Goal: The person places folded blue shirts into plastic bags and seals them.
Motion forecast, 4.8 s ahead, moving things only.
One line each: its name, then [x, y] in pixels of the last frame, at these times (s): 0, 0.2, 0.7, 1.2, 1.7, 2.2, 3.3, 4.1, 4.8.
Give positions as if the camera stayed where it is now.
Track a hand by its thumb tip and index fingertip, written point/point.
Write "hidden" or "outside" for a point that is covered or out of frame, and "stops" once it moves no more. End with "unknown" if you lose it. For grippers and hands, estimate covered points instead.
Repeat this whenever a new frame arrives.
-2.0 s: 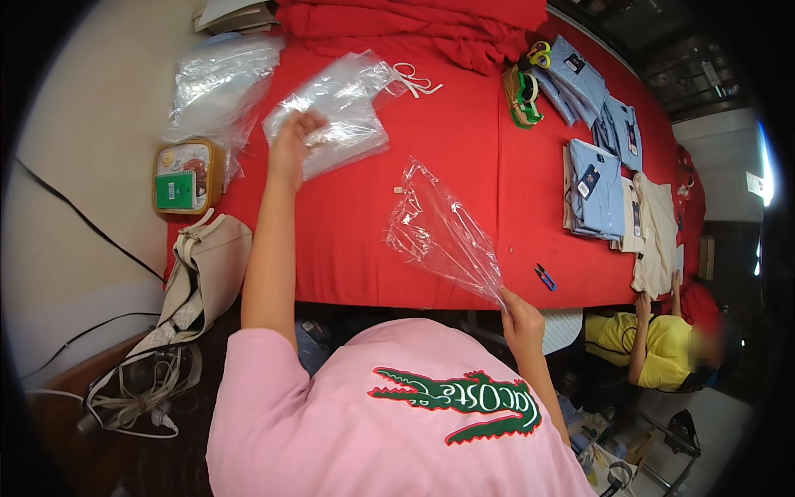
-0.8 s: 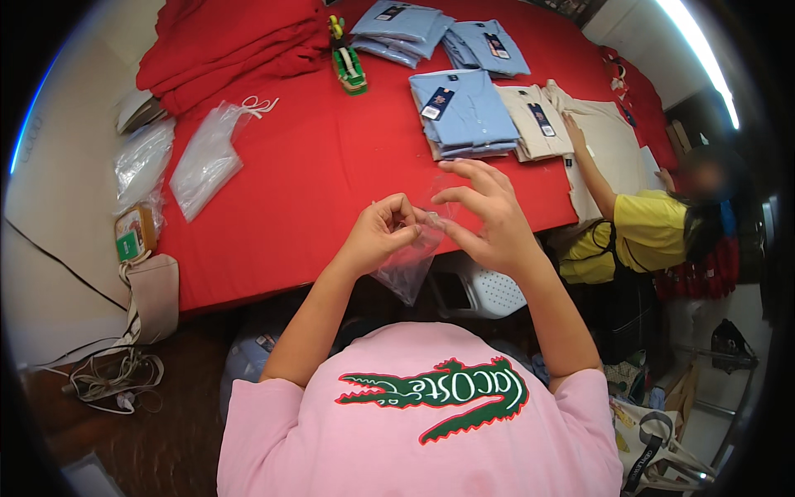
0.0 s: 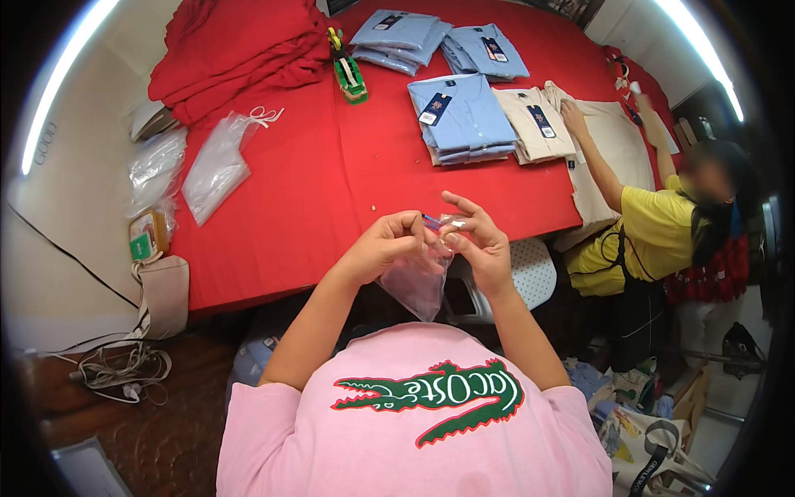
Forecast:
clear plastic bag: [417, 276] [411, 277] [406, 285] [394, 296] [398, 296] [394, 280] [367, 299] [353, 292] [323, 270]
small white sticker: hidden [433, 233] [436, 236] [438, 240] [448, 243] [421, 227] hidden [385, 268] hidden
left hand: [426, 246]/[414, 245] [418, 245]/[407, 243] [419, 249]/[421, 242] [423, 234]/[422, 242] [430, 242]/[434, 248] [400, 227]/[409, 229] [395, 266]/[400, 265] [372, 274]/[384, 273] [340, 248]/[351, 249]
right hand: [449, 243]/[446, 228] [457, 233]/[453, 211] [447, 237]/[448, 231] [442, 244]/[447, 237] [458, 239]/[459, 234] [443, 248]/[449, 241] [408, 284]/[411, 285] [395, 285]/[397, 282] [354, 248]/[353, 246]

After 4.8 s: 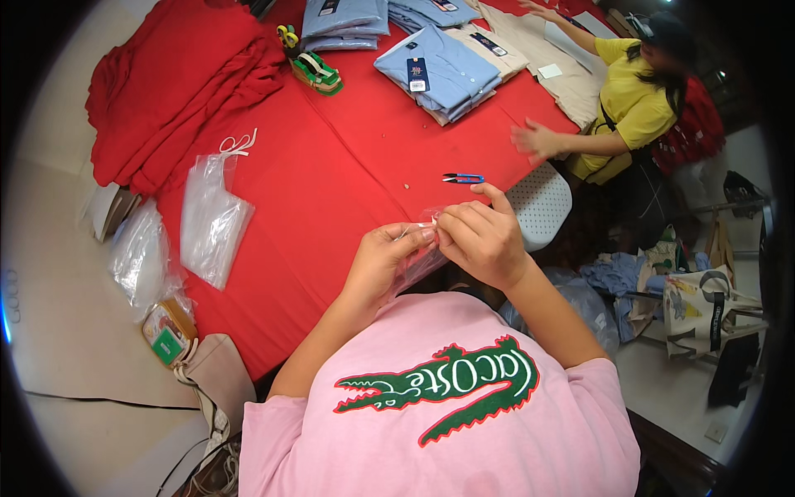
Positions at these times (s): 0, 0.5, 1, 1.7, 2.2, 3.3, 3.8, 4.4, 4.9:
clear plastic bag: [420, 263] [423, 265] [438, 263] [440, 242] [431, 283] [412, 275] [422, 266] [429, 284] [410, 293]
left hand: [425, 234]/[431, 231] [433, 239]/[437, 236] [446, 251]/[452, 246] [444, 258]/[447, 249] [440, 277]/[444, 272] [420, 272]/[423, 270] [431, 285]/[428, 283] [417, 293]/[417, 286] [414, 282]/[419, 276]
right hand: [447, 227]/[448, 224] [451, 230]/[452, 228] [484, 215]/[482, 212] [457, 251]/[462, 248] [472, 246]/[469, 245] [440, 267]/[438, 260] [440, 274]/[439, 276] [461, 264]/[459, 261] [437, 278]/[439, 278]

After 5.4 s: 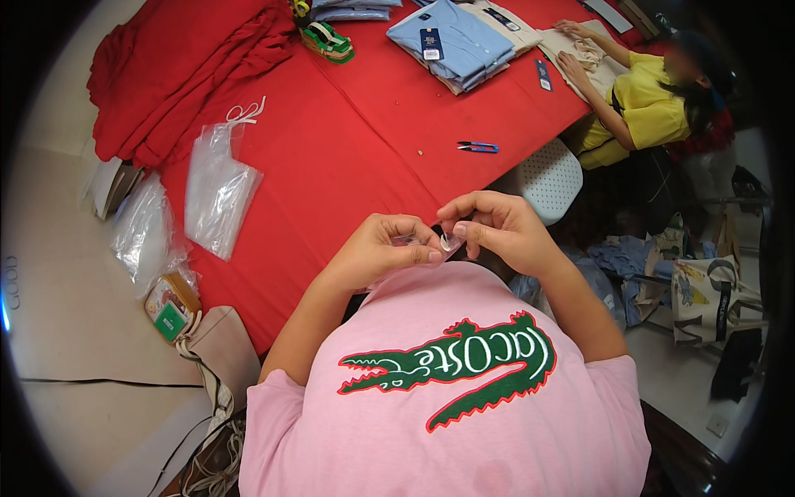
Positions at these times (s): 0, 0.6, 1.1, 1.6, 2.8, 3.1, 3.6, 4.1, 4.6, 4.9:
clear plastic bag: [441, 246] [428, 265] [434, 275] [390, 259] [395, 260] [432, 279] [431, 286] [440, 246] [463, 228] [487, 210]
small white sticker: [445, 242] [448, 253] hidden hidden hidden hidden hidden [532, 245] [530, 249] [544, 197]
left hand: [438, 257]/[436, 252] [431, 235]/[438, 247] [440, 261]/[442, 269] [456, 271]/[452, 267] [460, 273]/[437, 264] [469, 262]/[467, 270] [447, 281]/[447, 299] [430, 253]/[439, 215] [455, 235]/[462, 216] [482, 215]/[483, 196]
right hand: [455, 229]/[448, 223] [455, 250]/[455, 245] [471, 247]/[470, 242] [477, 244]/[474, 238] [476, 238]/[472, 235] [468, 247]/[466, 245] [555, 199]/[542, 206] [533, 244]/[535, 247] [530, 250]/[535, 255] [544, 216]/[551, 221]

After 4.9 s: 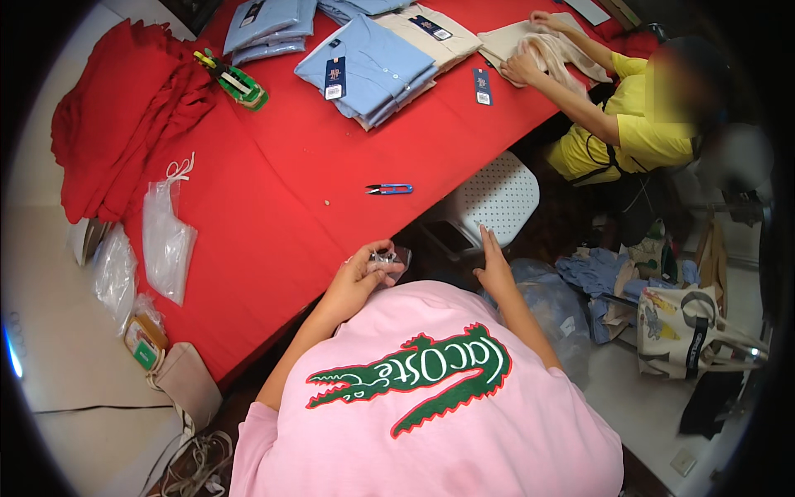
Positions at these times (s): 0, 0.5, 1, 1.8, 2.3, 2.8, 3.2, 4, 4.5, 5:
clear plastic bag: [390, 262] [431, 221] [423, 227] [429, 231] [431, 224] [434, 216] [445, 233] [401, 259] [327, 333] [337, 311]
folded blue shirt with tag: [365, 68] [365, 68] [365, 68] [365, 68] [365, 68] [365, 68] [365, 68] [293, 202] [282, 260] [282, 260]
small white sticker: [482, 226] [404, 158] [433, 165] [463, 173] stops
left hand: [383, 269]/[388, 246] [420, 227]/[423, 204] [414, 231]/[417, 218] [420, 236]/[423, 223] [424, 231]/[427, 216] [415, 201]/[417, 184] [369, 119]/[374, 120] [282, 242]/[266, 236] [327, 344]/[318, 310] [323, 330]/[327, 325]
right hand: [477, 250]/[486, 255] [430, 189]/[409, 168] [459, 175]/[467, 173] [460, 175]/[465, 175] [462, 163]/[465, 151] [456, 183]/[457, 179] [460, 200]/[459, 197] [404, 261]/[405, 257] [333, 329]/[331, 328] [351, 288]/[348, 284]

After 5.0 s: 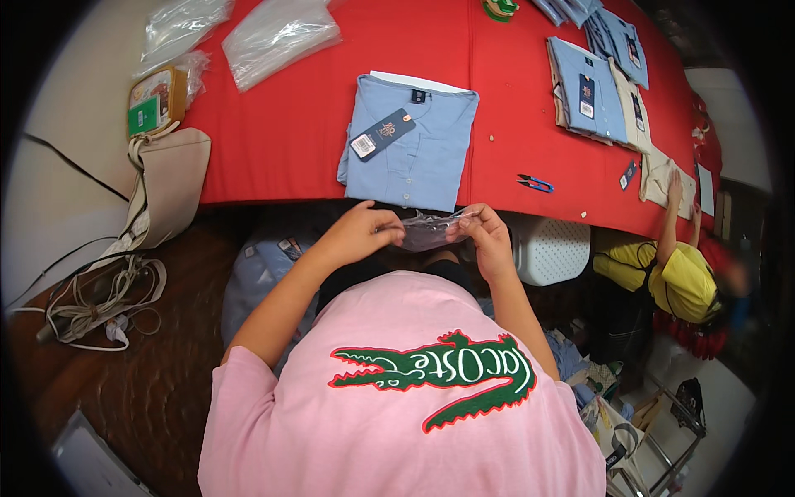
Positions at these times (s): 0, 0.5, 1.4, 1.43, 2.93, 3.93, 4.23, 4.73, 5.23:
clear plastic bag: [429, 231] [420, 216] [401, 230] [400, 230] [396, 213] [401, 201] [402, 198] [403, 188] [403, 175]
folded blue shirt with tag: [410, 142] [410, 142] [403, 171] [402, 170] [403, 165] [403, 163] [403, 162] stops
left hand: [399, 237]/[400, 235] [381, 215]/[378, 216] [351, 220]/[347, 217] [350, 216]/[346, 212] [352, 171]/[350, 167] [360, 158]/[358, 153] [363, 156]/[357, 153] [361, 136]/[355, 137] [360, 115]/[354, 117]
right hand: [462, 222]/[462, 217] [459, 196]/[462, 194] [447, 205]/[451, 204] [447, 202]/[450, 201] [456, 182]/[460, 182] [456, 160]/[460, 157] [460, 153]/[464, 148] [460, 137]/[464, 132] [458, 126]/[462, 119]

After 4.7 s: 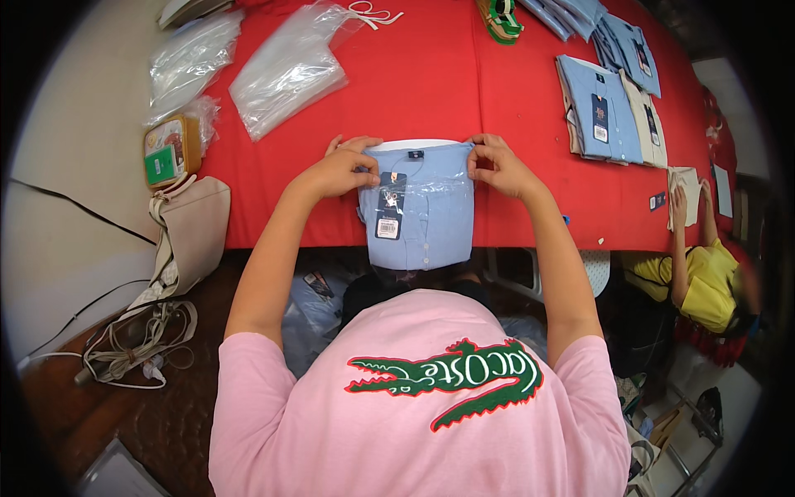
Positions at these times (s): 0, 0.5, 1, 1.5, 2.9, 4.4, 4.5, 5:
clear plastic bag: [420, 231] [419, 220] [417, 224] [415, 210] [412, 135] [417, 156] [416, 154] [413, 160]
folded blue shirt with tag: [419, 204] [417, 201] [416, 200] [415, 190] [422, 152] [417, 130] [416, 130] [411, 133]
left hand: [375, 182]/[369, 183] [372, 162]/[367, 163] [372, 153]/[367, 155] [367, 130]/[357, 138] [440, 208]/[445, 173] [397, 186]/[411, 158] [399, 184]/[407, 167] [379, 183]/[381, 169]
right hand: [473, 175]/[477, 170] [470, 165]/[474, 158] [447, 170]/[452, 160] [455, 144]/[463, 142] [459, 245]/[456, 228] [421, 246]/[418, 242] [414, 231]/[409, 210] [373, 185]/[371, 143]

